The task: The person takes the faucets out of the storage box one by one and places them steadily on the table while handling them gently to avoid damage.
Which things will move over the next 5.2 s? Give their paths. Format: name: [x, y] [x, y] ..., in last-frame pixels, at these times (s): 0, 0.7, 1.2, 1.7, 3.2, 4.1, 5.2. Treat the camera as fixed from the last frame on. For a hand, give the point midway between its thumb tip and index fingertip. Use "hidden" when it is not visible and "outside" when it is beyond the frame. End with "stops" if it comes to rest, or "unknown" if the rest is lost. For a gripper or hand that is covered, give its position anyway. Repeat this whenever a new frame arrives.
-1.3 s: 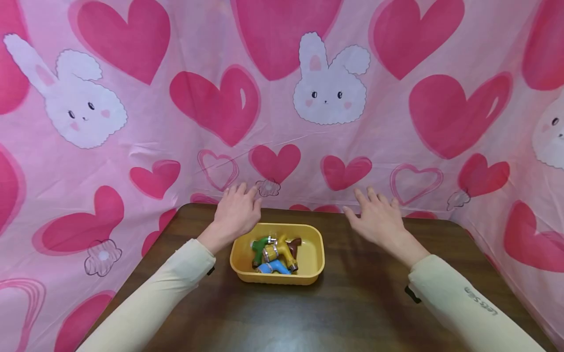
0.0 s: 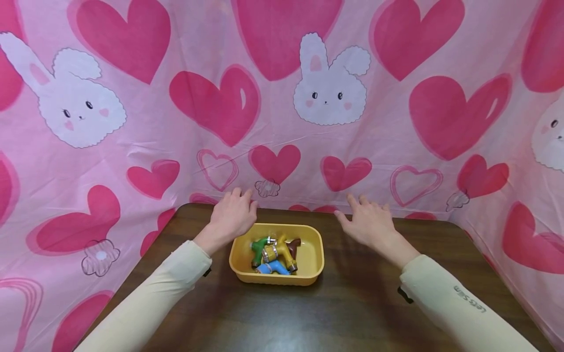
left hand: [253, 198] [249, 203] [245, 208] [244, 210] [235, 230] [231, 237] [233, 249]
right hand: [344, 205] [339, 210] [334, 213] [331, 216] [319, 223] [309, 226] [302, 242]

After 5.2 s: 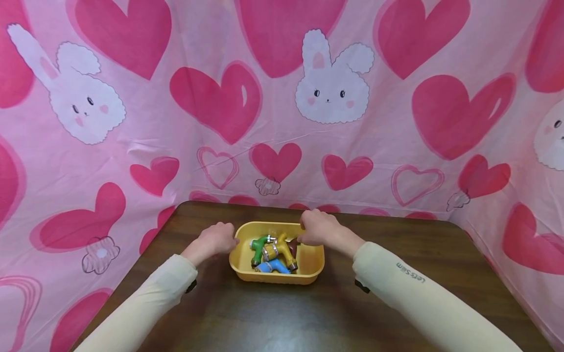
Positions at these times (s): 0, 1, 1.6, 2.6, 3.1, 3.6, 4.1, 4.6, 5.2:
right hand: [302, 241] [297, 243] [291, 248] [287, 254] stops

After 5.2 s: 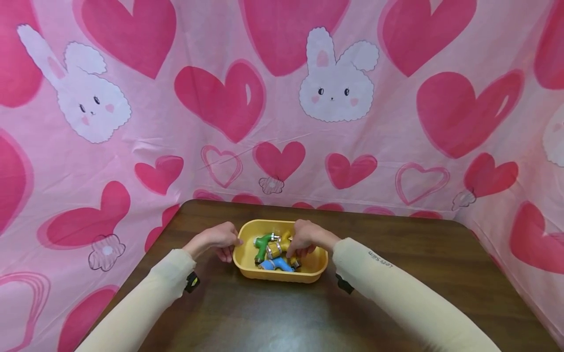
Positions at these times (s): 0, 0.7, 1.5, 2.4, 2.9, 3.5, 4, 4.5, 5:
yellow faucet: [285, 246] [285, 246] [286, 245] [289, 245] [291, 244] [293, 242] [296, 241] [297, 240] [301, 238]
right hand: [291, 256] [292, 257] [294, 256] [297, 255] [298, 255] [300, 253] [304, 252] [305, 252] [309, 248]

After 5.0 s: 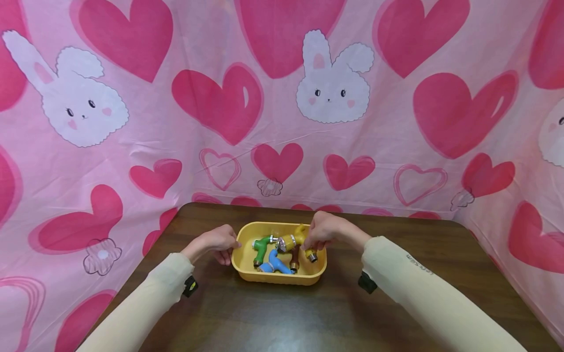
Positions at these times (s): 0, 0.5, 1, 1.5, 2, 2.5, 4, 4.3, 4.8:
yellow faucet: [300, 240] [305, 237] [310, 234] [315, 233] [321, 234] [328, 234] [343, 236] [346, 238] [348, 243]
right hand: [307, 250] [313, 249] [318, 247] [324, 245] [331, 246] [336, 247] [352, 250] [354, 251] [356, 258]

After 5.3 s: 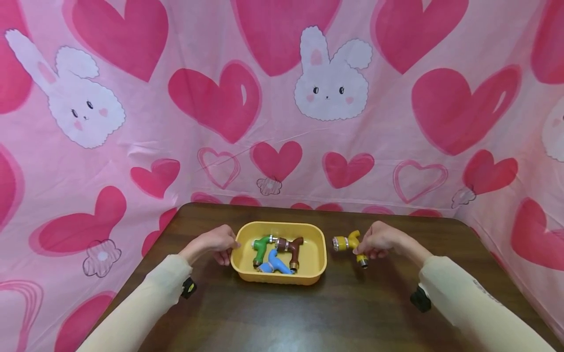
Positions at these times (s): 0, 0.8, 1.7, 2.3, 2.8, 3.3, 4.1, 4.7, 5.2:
yellow faucet: [352, 242] [356, 249] [360, 253] [361, 254] [362, 254] [363, 255] [366, 252] stops
right hand: [361, 257] [366, 264] [371, 268] [372, 269] [373, 270] [373, 270] [376, 268] stops

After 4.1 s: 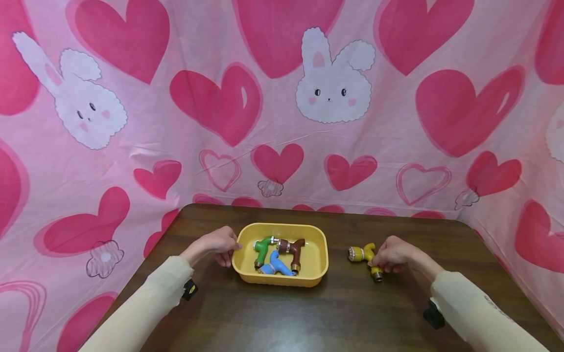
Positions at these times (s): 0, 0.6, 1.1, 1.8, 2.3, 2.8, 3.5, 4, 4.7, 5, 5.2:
right hand: [378, 270] [380, 267] [381, 267] [381, 267] [381, 267] [380, 267] [382, 266] [384, 263] [382, 259] stops

